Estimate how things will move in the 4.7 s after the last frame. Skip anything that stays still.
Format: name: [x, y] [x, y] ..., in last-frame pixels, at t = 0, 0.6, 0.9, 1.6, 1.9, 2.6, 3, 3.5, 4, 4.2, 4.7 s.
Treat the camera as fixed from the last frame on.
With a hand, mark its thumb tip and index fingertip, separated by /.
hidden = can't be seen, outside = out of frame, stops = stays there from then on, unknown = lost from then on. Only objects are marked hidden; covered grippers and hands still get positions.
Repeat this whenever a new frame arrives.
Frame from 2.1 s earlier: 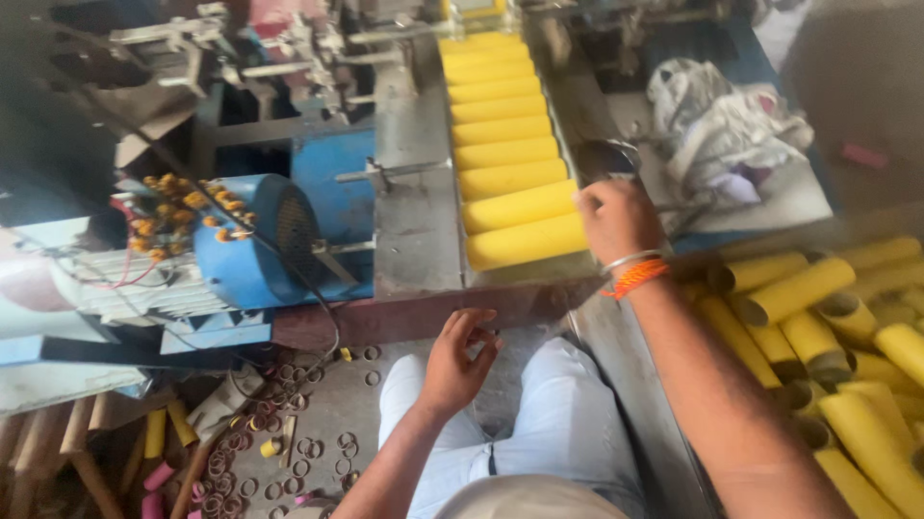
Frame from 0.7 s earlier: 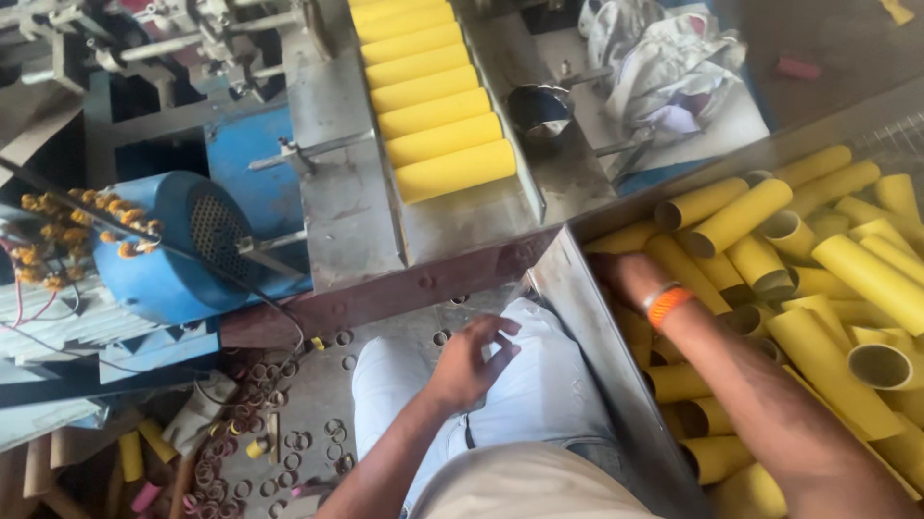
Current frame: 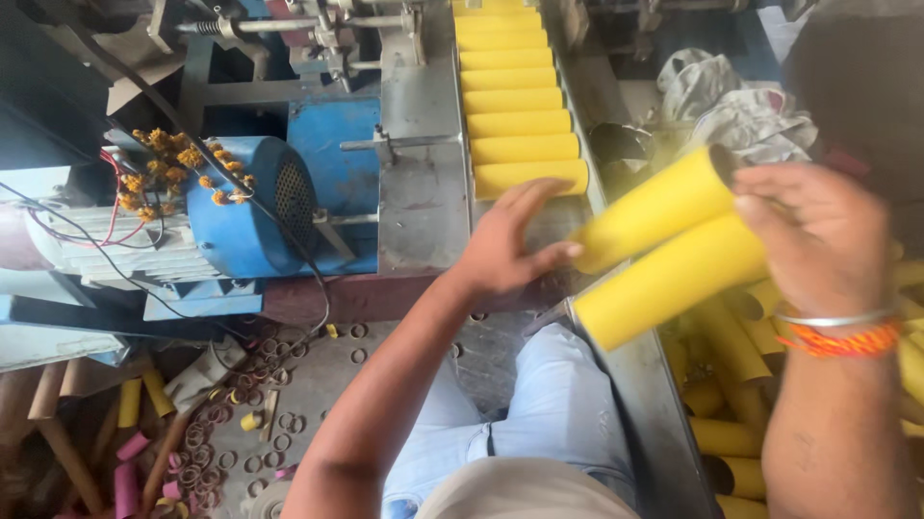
yellow cardboard tube: [671, 281] [532, 201] [529, 156] stops
yellow cardboard tube: [653, 211] [776, 120] [653, 108] [650, 83] [670, 109] [551, 153] stops
yellow cardboard tube: [761, 271] [761, 271] [761, 271] [761, 271] [761, 271] [761, 271] [761, 271] [777, 270] [783, 251] [744, 201] [526, 182]
yellow cardboard tube: [796, 293] [796, 293] [796, 293] [796, 293] [796, 293] [796, 293] [796, 293] [828, 289] [796, 300] [755, 258] [535, 213]
left hand: [571, 253]/[563, 186] [523, 233]/[525, 177] [509, 251]/[493, 210] [499, 344]/[493, 312] [498, 346]/[493, 317] [536, 390]/[536, 364] [580, 380]/[579, 355] [691, 331]/[697, 306] [721, 332]/[739, 232] [693, 322]/[734, 198] [520, 243]/[544, 176]
right hand: [737, 204]/[738, 182] [839, 127]/[878, 57] [677, 88]/[664, 55] [694, 61]/[683, 30] [711, 90]/[719, 54] [686, 192]/[698, 177] [686, 325]/[683, 310] [715, 304]/[705, 277] [818, 295]/[817, 284] [781, 251]/[769, 225] [615, 199]/[614, 178]

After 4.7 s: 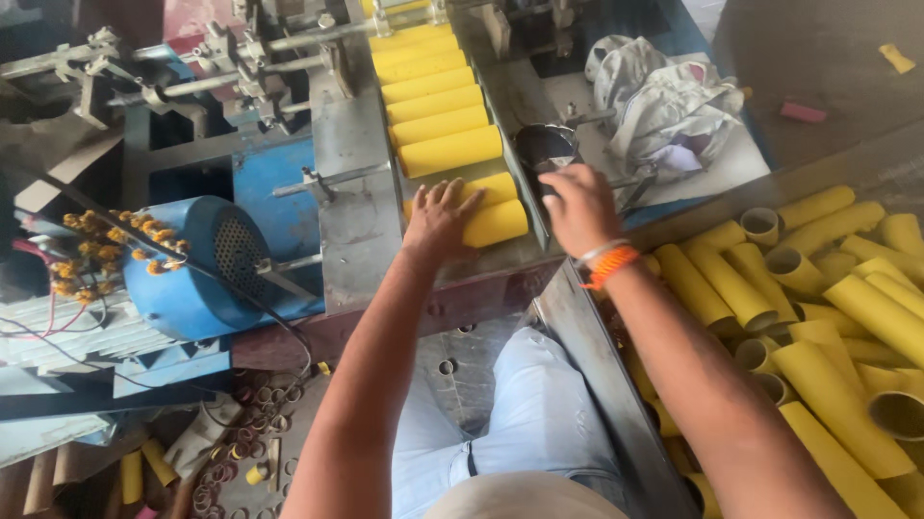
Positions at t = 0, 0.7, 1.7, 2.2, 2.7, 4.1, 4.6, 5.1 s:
yellow cardboard tube: [462, 198] [450, 137] stops
yellow cardboard tube: [474, 228] [438, 105] stops
yellow cardboard tube: hidden hidden [647, 221] [468, 195] [467, 190] [445, 125] stops
yellow cardboard tube: hidden hidden [662, 288] [472, 234] [479, 221] [453, 150] stops
yellow cardboard tube: hidden hidden hidden hidden hidden [719, 274] [668, 241] [468, 197]
yellow cardboard tube: hidden hidden hidden hidden hidden [683, 294] [681, 299] [482, 224]
left hand: [473, 255]/[482, 186] [637, 322]/[645, 306] [633, 328]/[607, 202] [479, 253]/[470, 165] [475, 259]/[475, 181] [648, 347]/[640, 318] [617, 324]/[609, 189] [471, 259]/[472, 183]
right hand: [549, 198]/[543, 178] [622, 315]/[624, 289] unknown

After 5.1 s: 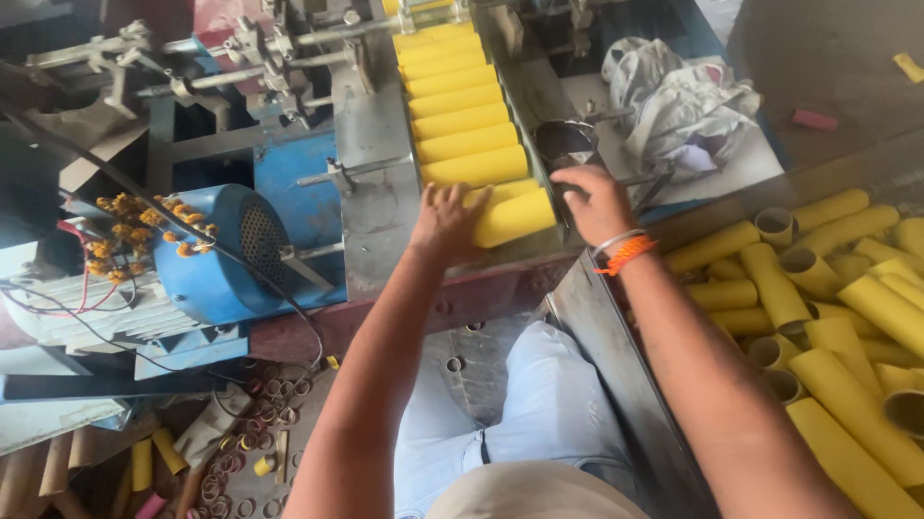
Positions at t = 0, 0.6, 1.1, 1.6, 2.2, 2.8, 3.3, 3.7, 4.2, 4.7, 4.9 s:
yellow cardboard tube: [488, 195] [483, 143] stops
yellow cardboard tube: [501, 221] [457, 125] stops
yellow cardboard tube: hidden hidden hidden [756, 320] [492, 193] [467, 164] stops
yellow cardboard tube: hidden hidden hidden [761, 372] [505, 228] [466, 138] stops
yellow cardboard tube: hidden hidden hidden hidden hidden hidden hidden hidden [651, 357] [669, 342] [690, 186]
yellow cardboard tube: hidden hidden hidden hidden hidden hidden hidden hidden [676, 389] [709, 360] [699, 267]
left hand: [487, 257]/[490, 183] [625, 306]/[644, 256] [659, 349]/[657, 318] [687, 341]/[688, 274] [511, 259]/[496, 163] [596, 287]/[607, 231] [661, 338]/[668, 306] [661, 337]/[667, 306] [662, 334]/[666, 309] [678, 320]/[673, 259] [648, 319]/[622, 192]
right hand: [573, 196]/[561, 178] [733, 314]/[731, 299] [736, 365]/[733, 365] [774, 342]/[765, 338] [565, 203]/[542, 181] [718, 294]/[710, 278] [654, 348]/[651, 337] [644, 347]/[639, 335] [671, 342]/[665, 325] [717, 325]/[709, 309] [775, 214]/[774, 194]

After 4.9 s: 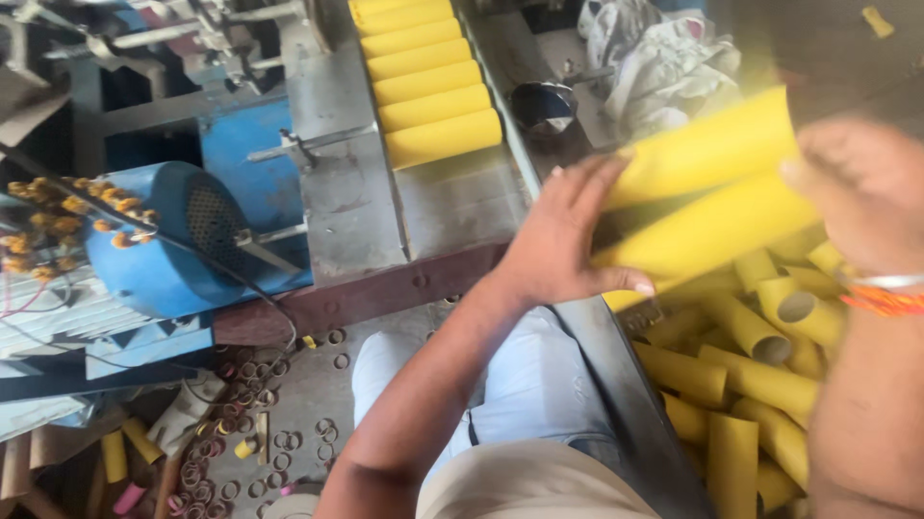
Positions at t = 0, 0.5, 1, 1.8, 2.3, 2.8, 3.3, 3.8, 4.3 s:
yellow cardboard tube: [693, 148] [462, 172] [455, 114] stops
yellow cardboard tube: [703, 235] [477, 206] [430, 81] stops
yellow cardboard tube: hidden hidden hidden [683, 292] [761, 266] [495, 147] [449, 158] [448, 122] [448, 122]
yellow cardboard tube: hidden hidden hidden [678, 320] [742, 313] [514, 188] [466, 194] [458, 158] [458, 158]
yellow cardboard tube: hidden hidden hidden hidden hidden hidden hidden [787, 347] [778, 364]
left hand: [644, 289]/[619, 156] [472, 239]/[471, 149] [630, 265]/[653, 213] [632, 286]/[639, 271] [655, 278]/[656, 226] [528, 226]/[504, 109] [502, 215]/[510, 148] [638, 291]/[650, 268] [644, 290]/[653, 270]
right hand: [771, 177]/[771, 156] [533, 157]/[540, 145] [647, 300]/[653, 281] [726, 289]/[721, 273] [786, 242]/[774, 229] [562, 131]/[554, 116] [662, 223]/[665, 213] [627, 325]/[630, 325] [758, 318]/[757, 314]

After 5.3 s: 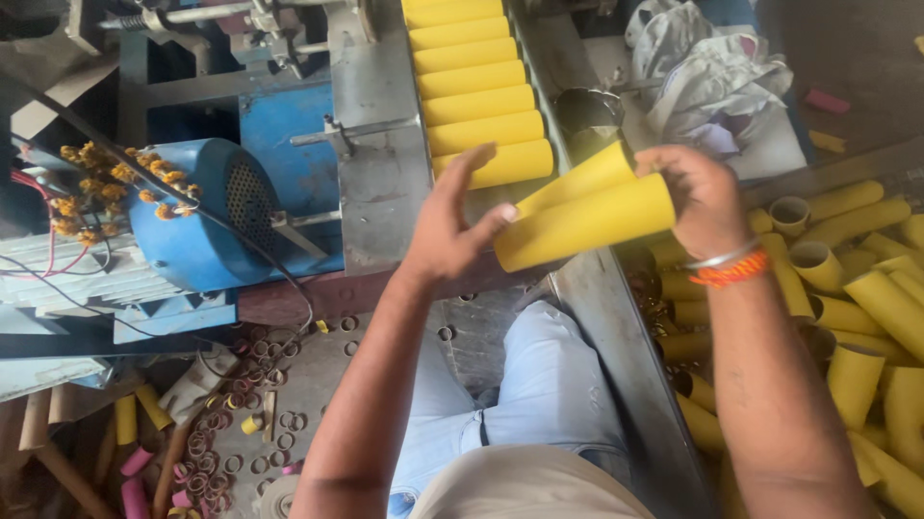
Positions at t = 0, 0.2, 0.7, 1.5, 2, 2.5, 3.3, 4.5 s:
yellow cardboard tube: [570, 185] [531, 171] [540, 164] [450, 65] stops
yellow cardboard tube: [585, 223] [555, 203] [540, 204] [454, 90] stops
yellow cardboard tube: hidden hidden hidden hidden [681, 328] [680, 222] [542, 187] [474, 134]
yellow cardboard tube: hidden hidden hidden hidden [707, 361] [696, 282] [554, 229] [481, 172]
left hand: [518, 216]/[488, 147] [547, 246]/[522, 142] [503, 237]/[510, 156] [669, 321]/[670, 301] [671, 307]/[680, 271] [598, 285]/[576, 214] [567, 260]/[554, 168] [655, 347]/[648, 332]
right hand: [643, 187]/[638, 163] [594, 178]/[586, 160] [686, 216]/[689, 194] [637, 361]/[637, 350] [716, 325]/[706, 327] [770, 244]/[772, 228] [615, 207]/[609, 189] [663, 357]/[658, 350]

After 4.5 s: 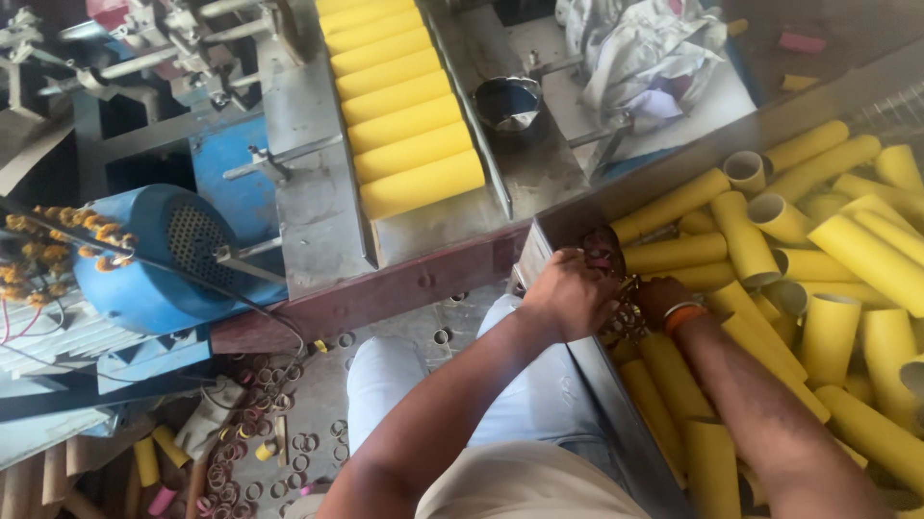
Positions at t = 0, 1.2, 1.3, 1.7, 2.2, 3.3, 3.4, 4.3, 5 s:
yellow cardboard tube: hidden hidden hidden hidden hidden [420, 156] [424, 158] [391, 121] [391, 121]
yellow cardboard tube: hidden hidden hidden hidden hidden [433, 191] [438, 191] [401, 153] [401, 153]
left hand: [614, 308]/[608, 294] [607, 296]/[597, 287] [606, 296]/[593, 292] [604, 293]/[593, 290] [605, 293]/[604, 285] [429, 230]/[402, 140] [430, 232]/[407, 145] [622, 274]/[609, 250] [620, 256]/[612, 209]
right hand: [647, 310]/[641, 304] [626, 287]/[631, 277] [627, 285]/[630, 275] [632, 286]/[631, 269] [637, 281]/[647, 270] [475, 136]/[484, 129] [529, 137]/[537, 126] [665, 302]/[659, 291] [651, 237]/[639, 231]

